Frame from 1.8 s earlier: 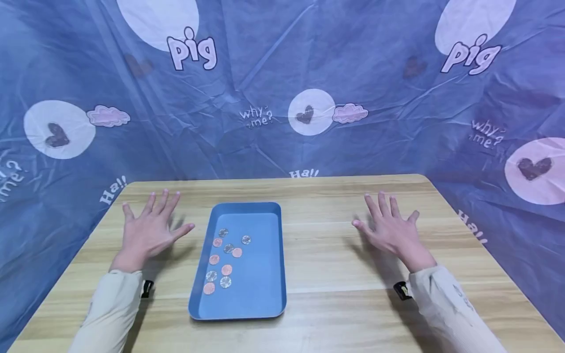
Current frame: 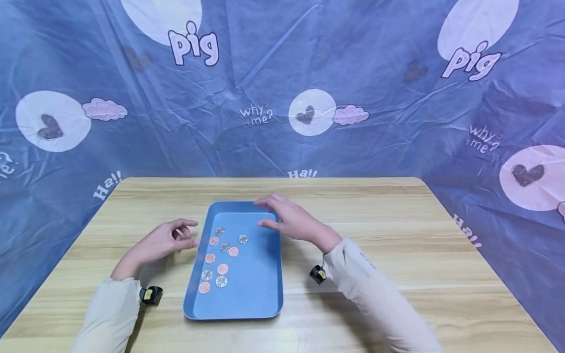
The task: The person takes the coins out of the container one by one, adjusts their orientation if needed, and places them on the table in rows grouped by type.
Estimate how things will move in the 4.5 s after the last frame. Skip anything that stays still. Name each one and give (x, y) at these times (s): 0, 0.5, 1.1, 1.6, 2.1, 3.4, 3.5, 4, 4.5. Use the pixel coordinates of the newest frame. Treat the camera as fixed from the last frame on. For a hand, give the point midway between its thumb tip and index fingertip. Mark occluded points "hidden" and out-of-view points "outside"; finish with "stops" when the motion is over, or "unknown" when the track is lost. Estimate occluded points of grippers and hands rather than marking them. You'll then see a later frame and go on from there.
silver coin: (243, 238) (243, 238) (242, 237) (242, 238) (242, 240) (243, 239) (244, 237) (265, 217) (293, 210)
right hand: (260, 216) (244, 234) (243, 241) (245, 242) (247, 244) (248, 241) (250, 239) (271, 219) (299, 213)

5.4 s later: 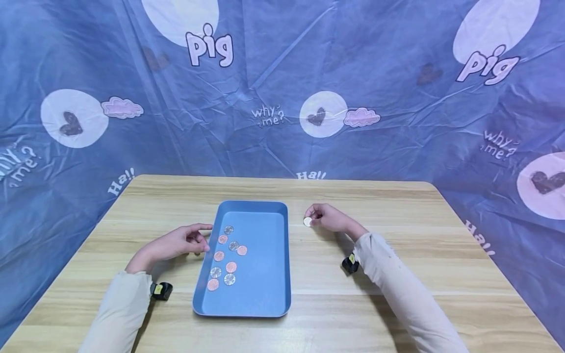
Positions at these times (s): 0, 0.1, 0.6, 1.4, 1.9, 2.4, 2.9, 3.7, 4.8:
right hand: (314, 224) (314, 224) (313, 223) (307, 215) (280, 207) (251, 213) (238, 236) (244, 253) (244, 254)

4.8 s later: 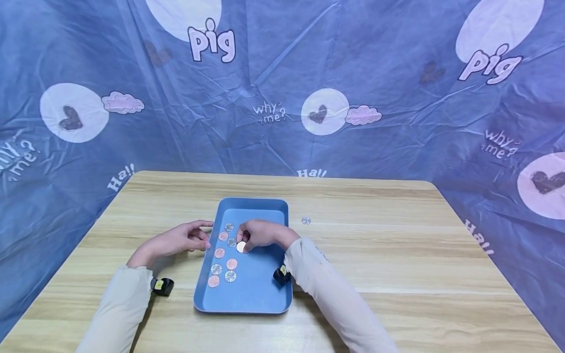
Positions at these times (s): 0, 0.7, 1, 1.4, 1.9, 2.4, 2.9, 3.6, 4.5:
copper coin: (241, 246) (235, 238) (240, 226) (272, 214) (300, 220) (310, 232) (311, 238) stops
right hand: (245, 251) (239, 241) (245, 228) (277, 215) (307, 223) (317, 235) (318, 242) (315, 246) (315, 239)

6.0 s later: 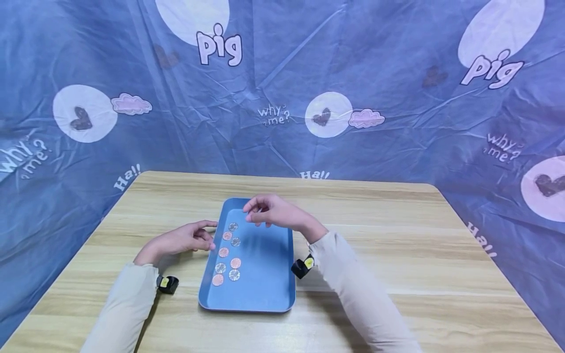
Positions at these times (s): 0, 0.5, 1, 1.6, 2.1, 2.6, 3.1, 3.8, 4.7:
silver coin: (236, 241) (236, 241) (236, 241) (236, 242) (236, 244) (237, 246) (238, 244) (240, 229) (297, 199)
right hand: (248, 217) (237, 226) (235, 236) (237, 245) (237, 246) (238, 250) (239, 247) (243, 232) (302, 201)

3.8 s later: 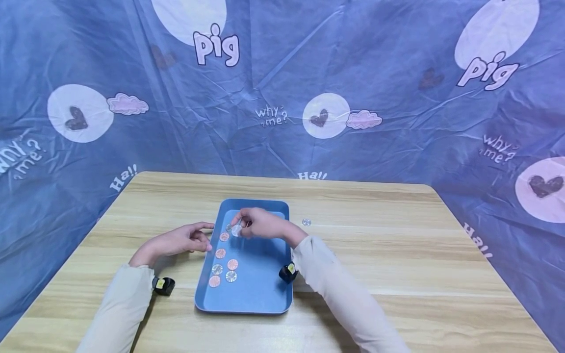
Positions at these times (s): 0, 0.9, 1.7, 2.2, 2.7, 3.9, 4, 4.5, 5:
silver coin: (237, 230) (295, 200) (317, 215) (318, 220) stops
right hand: (240, 233) (299, 202) (324, 217) (323, 223) (324, 224) (323, 197) (316, 197) (274, 208) (240, 228)

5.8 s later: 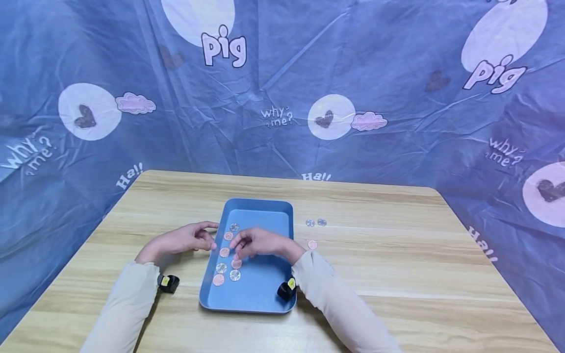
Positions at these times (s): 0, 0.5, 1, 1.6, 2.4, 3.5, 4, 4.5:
copper coin: (237, 263) (236, 263) (236, 263) (236, 262) (238, 256) (294, 219) (320, 230) (325, 243)
right hand: (236, 258) (239, 267) (239, 268) (239, 268) (242, 259) (298, 221) (326, 234) (332, 246)

